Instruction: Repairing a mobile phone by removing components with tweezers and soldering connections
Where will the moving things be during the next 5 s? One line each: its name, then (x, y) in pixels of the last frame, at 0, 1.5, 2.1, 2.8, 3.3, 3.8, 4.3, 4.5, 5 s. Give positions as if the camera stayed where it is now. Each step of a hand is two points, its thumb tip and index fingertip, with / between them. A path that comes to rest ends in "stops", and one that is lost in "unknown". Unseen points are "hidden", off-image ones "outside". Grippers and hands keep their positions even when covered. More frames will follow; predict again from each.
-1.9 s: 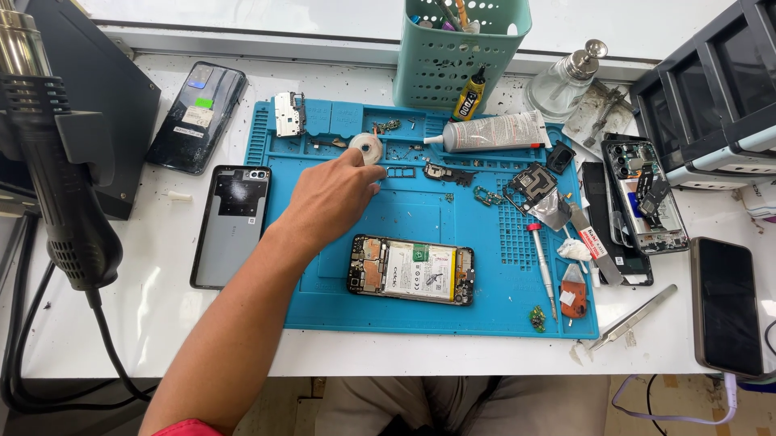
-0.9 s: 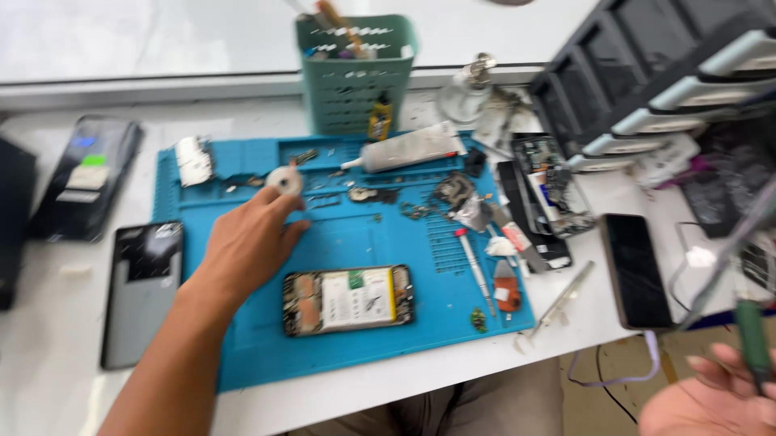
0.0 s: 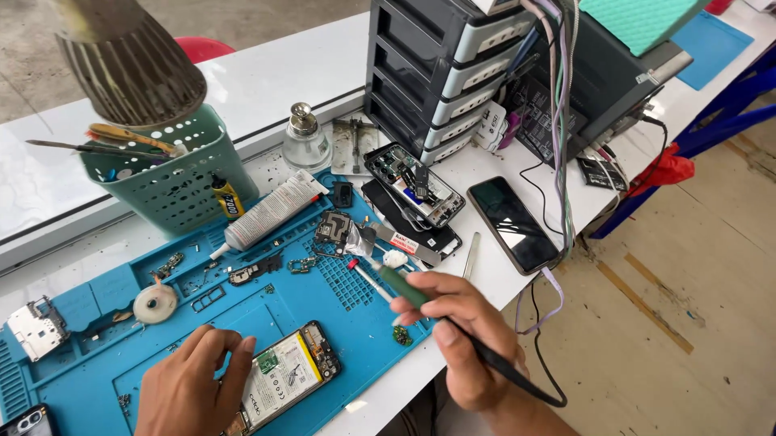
green-handled soldering iron: (427, 305) (334, 333) (355, 328) (342, 342) (345, 343) (369, 347) (364, 353) (364, 352) (357, 354)
left hand: (255, 345)/(243, 350) (274, 367)/(277, 367) (243, 352)/(213, 321) (298, 372)/(297, 366) (296, 375)/(291, 371) (305, 375)/(301, 373) (308, 379)/(308, 376) stops
right hand: (444, 329)/(420, 313) (311, 365)/(307, 355) (335, 357)/(332, 346) (320, 365)/(316, 357) (323, 366)/(320, 357) (348, 366)/(339, 349) (345, 373)/(336, 365) (345, 377)/(337, 365) (339, 375)/(334, 364)

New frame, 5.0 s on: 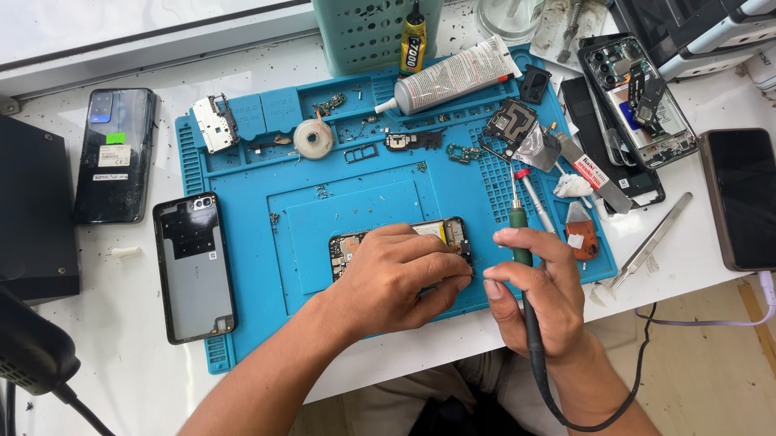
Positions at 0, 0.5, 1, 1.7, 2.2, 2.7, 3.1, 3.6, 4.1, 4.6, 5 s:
green-handled soldering iron: (525, 270) (524, 265) (528, 259) (524, 264) (520, 270) (521, 271) (520, 272) (531, 275) (545, 290) (538, 326) (549, 334)
left hand: (466, 276)/(466, 272) (463, 275)/(466, 274) (469, 274)/(471, 262) (467, 277)/(470, 272) (468, 279)/(468, 277) (472, 286)/(471, 278) (473, 290)/(473, 281) (465, 283)/(470, 282) (456, 269)/(456, 268) (439, 252)/(441, 254) (448, 261)/(448, 255)
right hand: (498, 283)/(490, 269) (500, 284)/(494, 268) (502, 276)/(495, 260) (500, 277)/(492, 261) (497, 283)/(488, 268) (498, 283)/(489, 268) (495, 286)/(487, 270) (502, 287)/(497, 271) (533, 307)/(536, 271) (516, 319)/(529, 303) (525, 318)/(534, 307)

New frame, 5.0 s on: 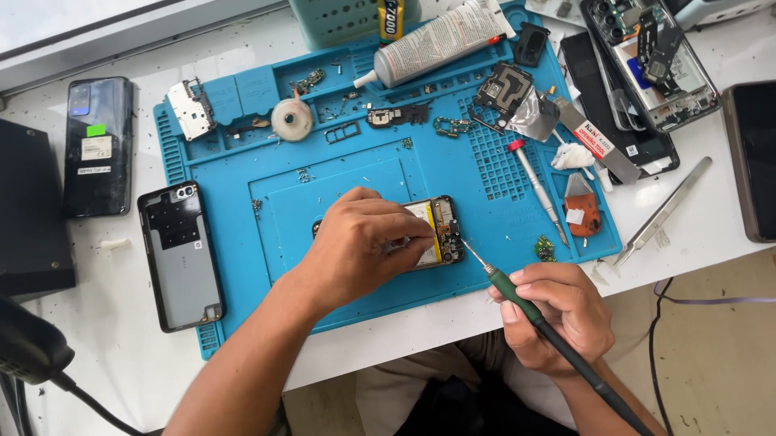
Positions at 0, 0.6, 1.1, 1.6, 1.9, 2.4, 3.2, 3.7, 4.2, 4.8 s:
green-handled soldering iron: (536, 319) (526, 318) (523, 315) stops
left hand: (430, 244)/(429, 238) (439, 233)/(434, 232) stops
right hand: (511, 302)/(521, 290) (493, 292)/(507, 284) (486, 289)/(500, 279) stops

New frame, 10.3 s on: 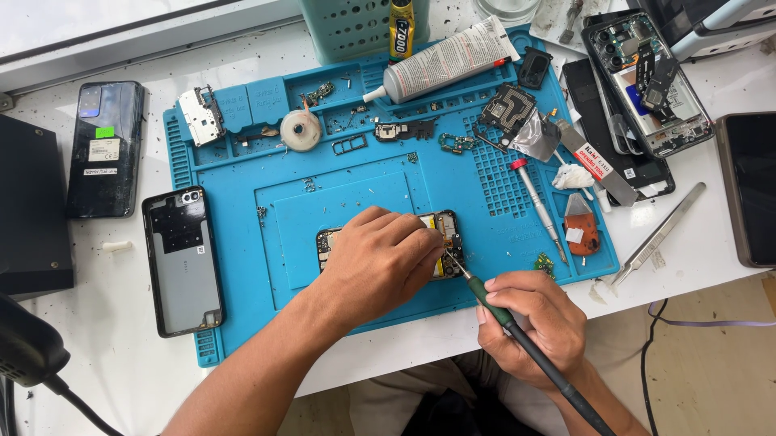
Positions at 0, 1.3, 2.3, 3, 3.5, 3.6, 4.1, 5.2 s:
green-handled soldering iron: (512, 327) (512, 332) (510, 317) (519, 320) (533, 329) (532, 325) stops
left hand: (443, 245)/(435, 243) (441, 249)/(429, 250) (434, 273)/(423, 255) (436, 275)/(423, 256) (441, 260)/(433, 261) (441, 254)/(434, 256) stops

